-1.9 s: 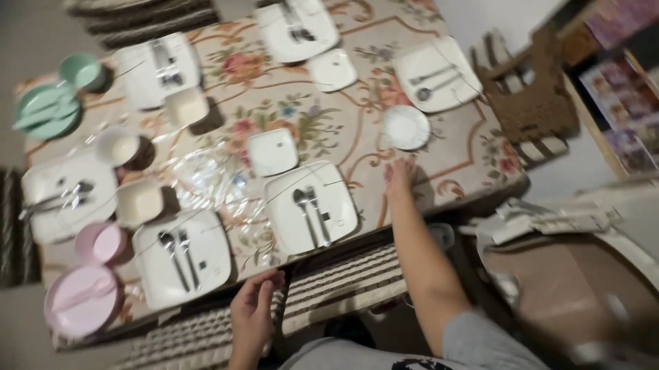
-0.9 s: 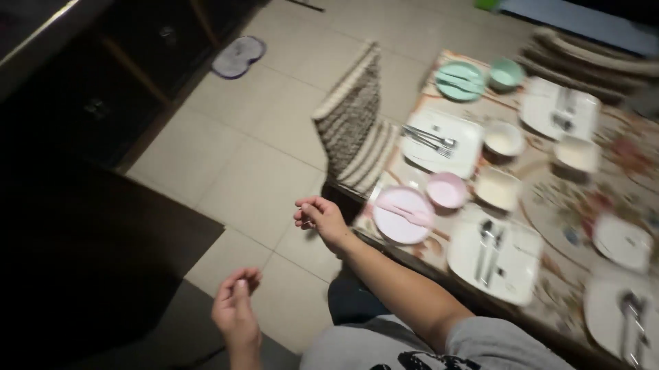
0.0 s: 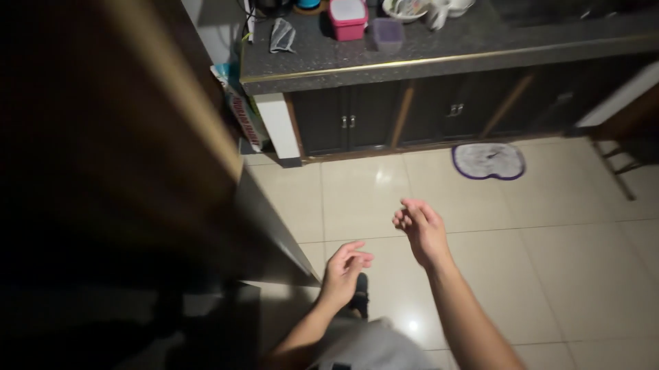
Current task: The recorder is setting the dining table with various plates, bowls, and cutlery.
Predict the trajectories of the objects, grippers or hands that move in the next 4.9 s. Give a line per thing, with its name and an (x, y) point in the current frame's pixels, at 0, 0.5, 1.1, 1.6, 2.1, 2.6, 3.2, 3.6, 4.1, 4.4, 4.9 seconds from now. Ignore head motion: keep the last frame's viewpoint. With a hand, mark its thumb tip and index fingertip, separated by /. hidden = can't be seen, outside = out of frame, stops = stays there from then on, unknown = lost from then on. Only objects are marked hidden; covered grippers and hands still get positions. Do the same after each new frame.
small long-handled metal spoon: hidden hidden hidden hidden hidden hidden (149, 115) (311, 163) (442, 277) outside outside
left hand: (362, 258)/(364, 247) (314, 181)/(293, 179) (200, 143)/(198, 143) (17, 158)/outside outside outside (122, 150)/(125, 156) (312, 204)/(314, 205) (463, 254)/(477, 278) (531, 290)/(542, 310) outside
right hand: (411, 205)/(402, 203) (313, 118)/(308, 123) (264, 97)/(261, 107) (182, 109)/(181, 117) (161, 115)/(161, 124) (176, 112)/(175, 121) (189, 135)/(188, 144) (306, 171)/(308, 172) (405, 271)/(403, 270) outside outside

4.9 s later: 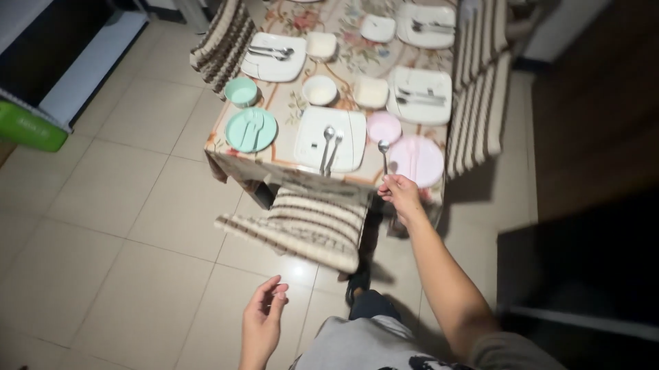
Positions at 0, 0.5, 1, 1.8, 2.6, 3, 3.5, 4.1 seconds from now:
small long-handled metal spoon: (385, 160) (376, 100) (392, 92) stops
left hand: (281, 293)/(279, 278) (308, 225)/(301, 218) (330, 237)/(328, 226) outside outside outside unknown
right hand: (386, 176)/(383, 180) (384, 106)/(382, 111) (440, 161)/(450, 159) outside outside outside outside outside

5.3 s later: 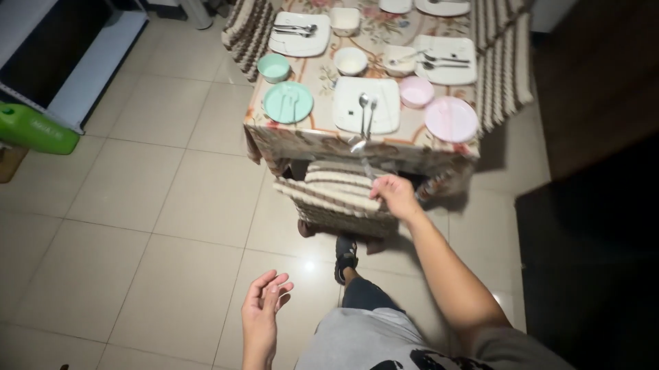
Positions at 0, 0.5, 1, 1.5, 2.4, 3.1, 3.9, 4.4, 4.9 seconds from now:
long-handled metal spoon: (366, 162) (353, 87) (341, 77) stops
left hand: (272, 285)/(275, 273) (272, 165)/(273, 163) (290, 157)/(291, 156) (337, 254)/(342, 246) outside outside outside outside outside
right hand: (375, 183)/(372, 186) (348, 81)/(348, 88) (352, 105)/(347, 108) (439, 211)/(429, 205) outside outside outside outside outside

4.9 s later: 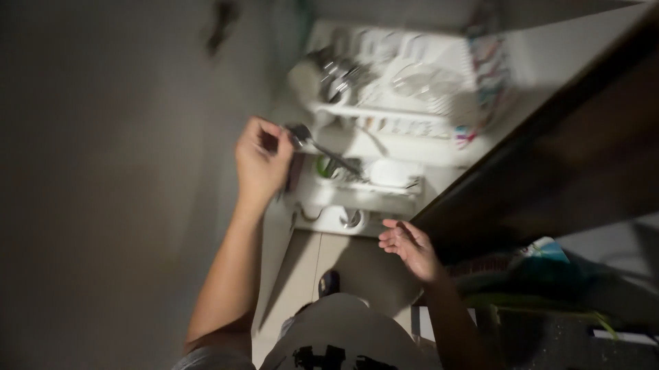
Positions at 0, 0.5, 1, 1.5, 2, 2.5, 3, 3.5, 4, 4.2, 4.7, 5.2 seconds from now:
large metal serving spoon: (324, 152) outside outside outside outside outside outside outside outside outside outside outside
left hand: (285, 130)/(277, 133) outside outside outside outside outside outside outside outside outside outside outside
right hand: (402, 227)/(387, 223) outside outside outside outside outside outside outside outside outside outside outside

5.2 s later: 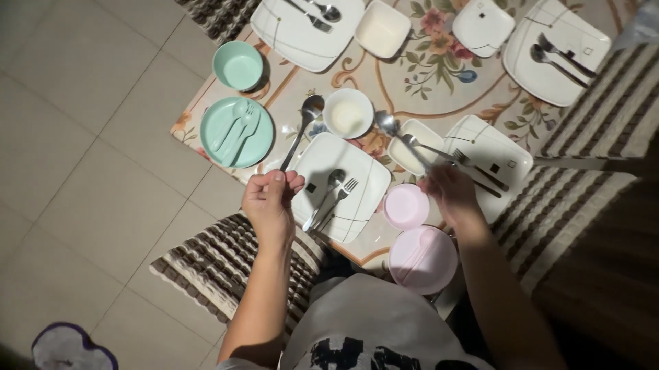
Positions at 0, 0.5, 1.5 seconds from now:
long-handled metal spoon: (299, 137) (289, 140) (250, 302)
large metal serving spoon: (406, 145) (390, 78) (341, 153)
left hand: (277, 173)/(277, 174) (270, 172)/(271, 173) (249, 338)/(248, 337)
right hand: (435, 169)/(430, 175) (418, 97)/(415, 108) (294, 291)/(284, 283)

